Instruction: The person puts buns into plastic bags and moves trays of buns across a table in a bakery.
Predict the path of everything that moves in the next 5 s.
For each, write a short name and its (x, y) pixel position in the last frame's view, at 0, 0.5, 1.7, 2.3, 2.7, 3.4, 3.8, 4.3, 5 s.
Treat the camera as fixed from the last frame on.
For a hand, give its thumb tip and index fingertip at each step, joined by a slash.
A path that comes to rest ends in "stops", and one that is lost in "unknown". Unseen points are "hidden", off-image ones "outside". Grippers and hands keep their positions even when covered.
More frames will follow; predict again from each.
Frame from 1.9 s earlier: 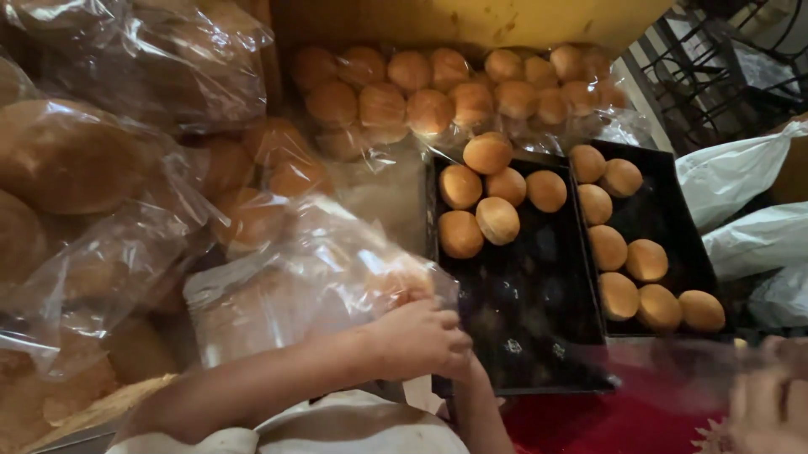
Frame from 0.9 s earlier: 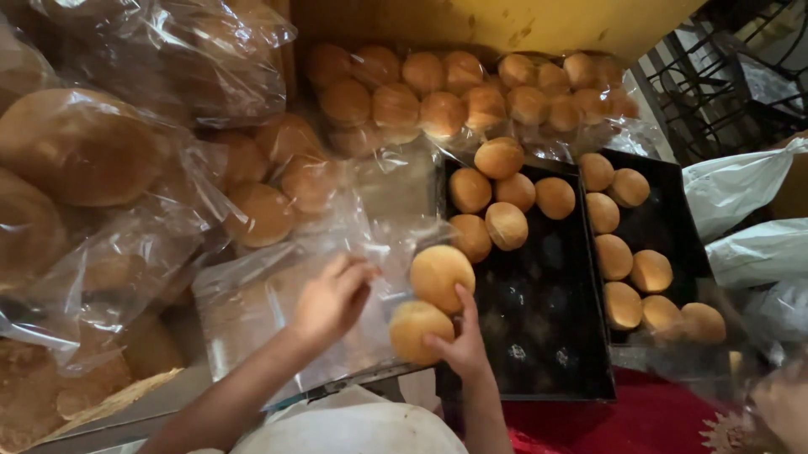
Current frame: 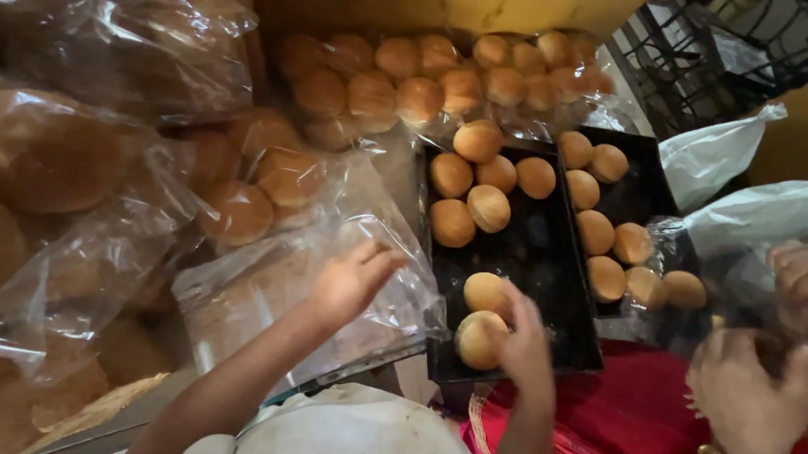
clear plastic bag: (372, 246) (386, 245) (376, 262) (380, 290) (386, 293) (390, 288) (382, 291) (376, 288) (367, 291)
round golden bun: (489, 295) (495, 297) (495, 297) (495, 297) (495, 297) (492, 284) (481, 252) (470, 305) (384, 283)
round golden bun: (482, 339) (489, 343) (489, 343) (493, 339) (495, 342) (493, 326) (468, 286) (473, 373) (357, 359)
left hand: (388, 273)/(402, 259) (333, 285)/(339, 279) (349, 351)/(349, 341) (353, 335)/(356, 302) (370, 332)/(381, 320) (378, 323)/(382, 315) (382, 308)/(374, 306) (394, 287)/(384, 285) (377, 336)/(398, 314)
right hand: (478, 319)/(503, 285) (454, 304)/(450, 292) (361, 274)/(405, 235) (506, 337)/(509, 332) (491, 340)/(504, 331) (503, 310)/(502, 299) (485, 269)/(516, 256) (515, 358)/(510, 311) (376, 328)/(385, 288)

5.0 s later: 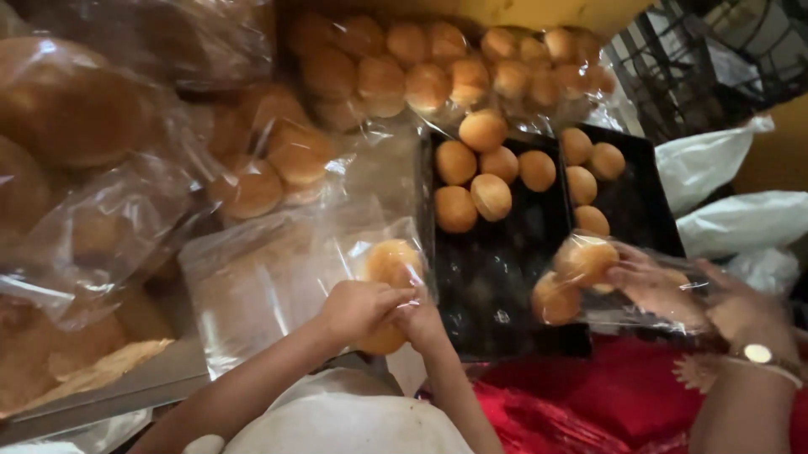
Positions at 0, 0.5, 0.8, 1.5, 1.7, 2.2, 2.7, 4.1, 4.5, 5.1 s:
clear plastic bag: (379, 271) (380, 267) (368, 273) (360, 279) (364, 270) (355, 274) (336, 281) (328, 292) (331, 285) (331, 283)
round golden bun: (393, 265) (398, 235) (375, 224) (380, 240) (383, 235) (369, 233) (325, 240) stops
round golden bun: (381, 330) (354, 268) (334, 259) (350, 272) (345, 264) (325, 275) (299, 282) (281, 296) (278, 283) (278, 283)
left hand: (389, 313)/(411, 293) (389, 341)/(414, 331) (397, 381)/(418, 371) (356, 345)/(366, 333) (359, 356)/(373, 337) (342, 366)/(348, 342) (359, 387)/(359, 377) (357, 332)/(361, 304) (312, 347)/(315, 329) (300, 339)/(306, 324)
right hand: (386, 307)/(394, 270) (366, 268)/(404, 245) (338, 263)/(383, 221) (343, 307)/(373, 270) (341, 288)/(339, 253) (328, 292)/(331, 258) (604, 311)/(602, 305) (556, 355)/(513, 321) (472, 247)/(471, 236) (474, 194)/(478, 197)

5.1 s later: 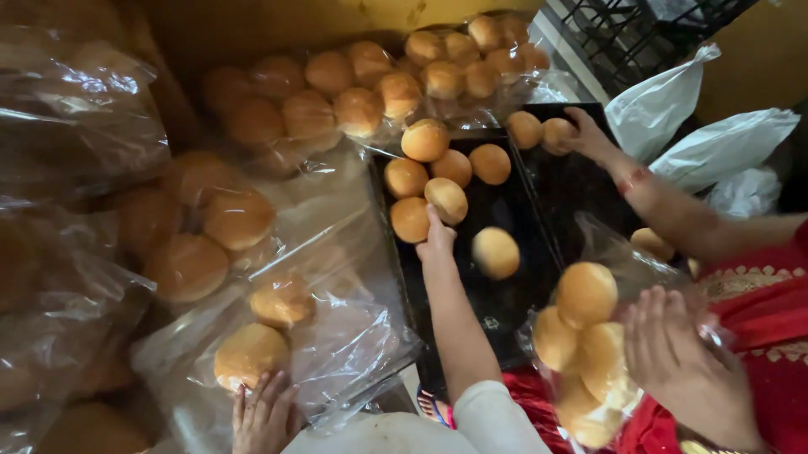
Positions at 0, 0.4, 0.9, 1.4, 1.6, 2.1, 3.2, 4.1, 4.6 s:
clear plastic bag: (309, 334) (309, 332) (308, 330) (283, 333) (289, 330) (286, 331) (303, 360) (297, 364) (299, 352)
round golden bun: (410, 219) (418, 218) (415, 225) (391, 362) (401, 426) (412, 450) (328, 399) (300, 398) (290, 383)
round golden bun: (446, 199) (451, 194) (443, 195) (420, 294) (423, 354) (398, 377) (345, 336) stops
left hand: (291, 401)/(293, 383) (293, 397)/(293, 382) (291, 396)/(293, 379) (288, 409)/(285, 390) (288, 413)/(284, 393) (334, 400)/(318, 387) outside outside outside
right hand: (432, 204)/(438, 206) (438, 207)/(477, 200) (432, 213)/(462, 191) (421, 362)/(459, 292) (429, 426)/(461, 348) (425, 443)/(419, 362) (341, 376)/(364, 325) (308, 425)/(293, 404) (343, 429)/(340, 396)

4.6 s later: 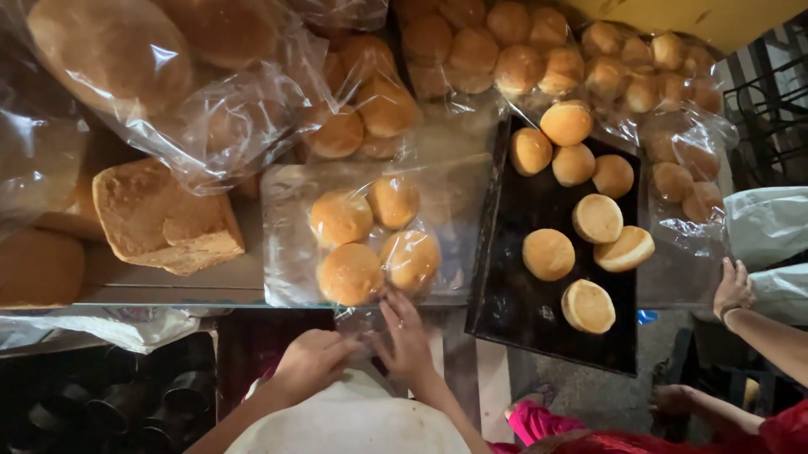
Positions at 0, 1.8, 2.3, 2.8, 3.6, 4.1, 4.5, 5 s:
clear plastic bag: (370, 252) (430, 274) (208, 135) outside hidden hidden hidden hidden
round golden bun: (393, 201) (402, 248) hidden hidden hidden hidden hidden hidden
round golden bun: (341, 217) (337, 284) (177, 176) outside hidden hidden hidden hidden
round golden bun: (350, 274) (408, 288) (199, 89) outside hidden hidden hidden hidden
round golden bun: (409, 260) (476, 248) hidden hidden hidden hidden hidden hidden
left hand: (347, 365)/(356, 348) (345, 281)/(354, 254) (270, 287)/(271, 263) (251, 285)/(253, 271) (226, 300)/(226, 285) (228, 306)/(225, 293) (321, 279)/(329, 243) (334, 275)/(335, 258)
right hand: (375, 333)/(386, 305) (491, 282)/(509, 275) unknown

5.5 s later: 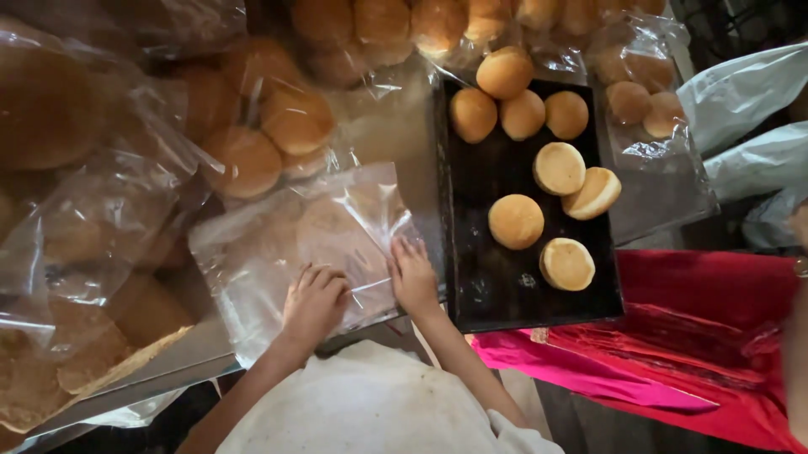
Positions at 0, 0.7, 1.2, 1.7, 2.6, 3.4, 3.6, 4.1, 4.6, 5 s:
clear plastic bag: (309, 259) (300, 265) (294, 266) (295, 273) (294, 265) (291, 270) (291, 269) (313, 271) (298, 274) (303, 286)
left hand: (347, 294)/(345, 290) (351, 261)/(356, 258) (355, 259)/(358, 266) (362, 252)/(360, 262) (314, 255)/(308, 250) (370, 268)/(362, 267) (375, 283)/(364, 274) (313, 251)/(301, 249) (397, 305)/(392, 297) (391, 346)/(388, 340)
right hand: (392, 261)/(400, 236) (388, 278)/(392, 256) (360, 281)/(357, 267) (377, 286)/(376, 272) (421, 252)/(436, 232) (375, 275)/(373, 266) (371, 273)/(370, 270) (429, 258)/(434, 258) (368, 263)/(353, 267) (352, 276)/(349, 235)

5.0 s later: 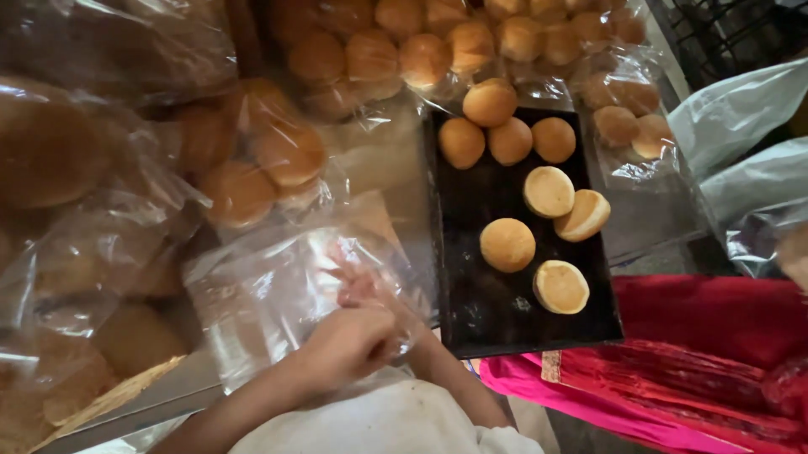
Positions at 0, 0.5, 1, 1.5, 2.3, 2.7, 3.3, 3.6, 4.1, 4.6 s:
clear plastic bag: (303, 296) (316, 296) (300, 281) (294, 272) (295, 271) (283, 278) (281, 282) (275, 283) (269, 289) (270, 288)
round golden bun: (508, 245) (508, 245) (489, 241) (537, 298) (530, 274) (509, 270) (464, 246) (455, 226) (447, 229) (465, 235)
round golden bun: (561, 286) (561, 286) (561, 286) (561, 286) (540, 227) (498, 196) (498, 196) (498, 196) (462, 179) (468, 183)
left hand: (388, 356)/(385, 349) (332, 313)/(324, 305) (315, 303)/(306, 300) (313, 299)/(303, 293) (305, 300)/(296, 296) (306, 304)/(297, 302) (296, 308)/(287, 306) (285, 312)/(276, 310) (277, 321)/(267, 320) (291, 311)/(280, 308)
right hand: (350, 290)/(346, 250) (447, 293)/(436, 284) (474, 249)/(514, 225) (566, 303)/(549, 288) (536, 262)/(571, 240) (518, 255)/(516, 233) (482, 225)/(472, 218) (473, 204)/(469, 195) (462, 205)/(467, 185) (480, 216)/(475, 186)

